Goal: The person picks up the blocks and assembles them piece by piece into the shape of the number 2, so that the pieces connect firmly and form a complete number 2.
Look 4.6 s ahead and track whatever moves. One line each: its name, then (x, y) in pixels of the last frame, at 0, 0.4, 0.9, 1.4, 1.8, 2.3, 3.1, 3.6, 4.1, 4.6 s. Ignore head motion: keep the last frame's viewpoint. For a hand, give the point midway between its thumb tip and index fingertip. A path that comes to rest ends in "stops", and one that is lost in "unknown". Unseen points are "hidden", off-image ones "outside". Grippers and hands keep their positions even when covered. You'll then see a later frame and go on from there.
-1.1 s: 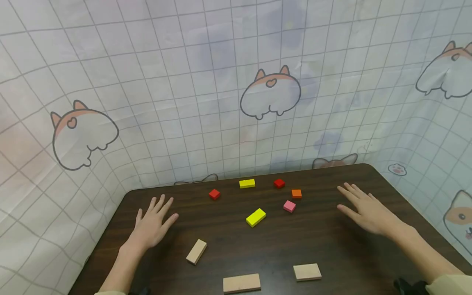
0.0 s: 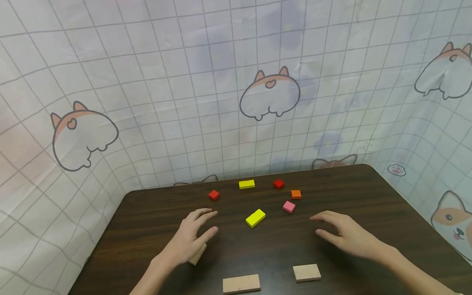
short wooden block: (307, 273) (307, 273) (307, 273) (307, 273) (307, 273) (307, 273) (294, 262) (283, 256) (276, 250) (276, 253)
left hand: (218, 218) (233, 233) (244, 257) (248, 270) (247, 274) (247, 278) stops
right hand: (309, 222) (302, 237) (296, 253) (295, 265) (296, 268) (298, 270) (285, 259) (275, 253) (269, 248) (269, 250)

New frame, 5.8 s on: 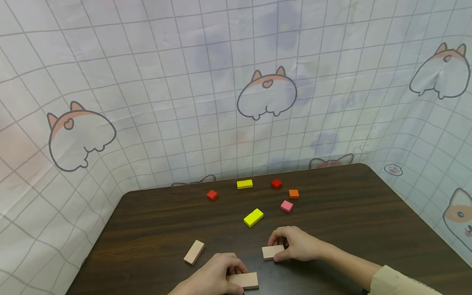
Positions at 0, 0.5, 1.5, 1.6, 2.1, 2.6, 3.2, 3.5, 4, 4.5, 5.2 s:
long wooden block: (240, 282) (243, 266) (247, 254) stops
left hand: (246, 277) (248, 262) (252, 253) (253, 253) (252, 253) (252, 253) (252, 253) (252, 253) (252, 254) (240, 242) (202, 237)
right hand: (270, 247) (269, 248) (269, 247) (269, 247) (265, 248) (261, 249) stops

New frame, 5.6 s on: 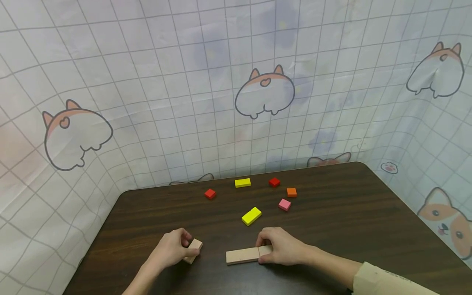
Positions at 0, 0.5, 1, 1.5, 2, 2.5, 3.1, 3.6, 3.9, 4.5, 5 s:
short wooden block: (192, 250) (192, 250) (193, 249) (210, 238) (229, 234) (239, 236) stops
left hand: (196, 241) (198, 244) (199, 243) (214, 233) (232, 228) (241, 230) stops
right hand: (256, 251) (256, 250) (256, 251) (256, 250) (256, 251) (257, 251) (256, 251) (256, 237) (257, 219) (252, 210) (250, 212)

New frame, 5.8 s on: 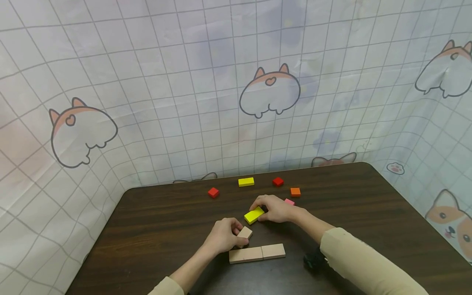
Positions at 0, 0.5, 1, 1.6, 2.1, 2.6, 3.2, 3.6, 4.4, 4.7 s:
right hand: (253, 212) (253, 215) (253, 217) (253, 217) (253, 219) (253, 220) (254, 217) (263, 209) (283, 199) (284, 201)

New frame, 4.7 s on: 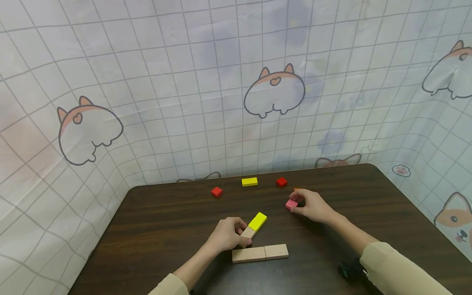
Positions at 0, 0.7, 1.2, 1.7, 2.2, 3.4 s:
small pink block: (291, 204) (292, 204) (292, 204) (289, 202) (282, 200) (265, 206)
right hand: (288, 201) (289, 204) (289, 203) (288, 200) (280, 198) (264, 204)

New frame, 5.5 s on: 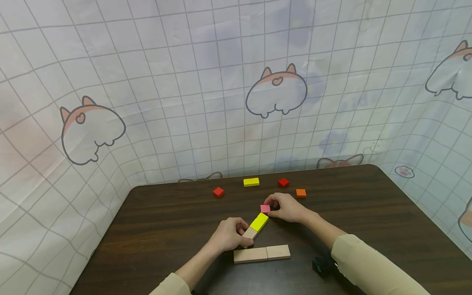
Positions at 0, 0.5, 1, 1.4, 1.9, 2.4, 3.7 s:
right hand: (264, 207) (265, 207) (265, 208) (268, 207) (282, 197) (294, 188) (298, 191)

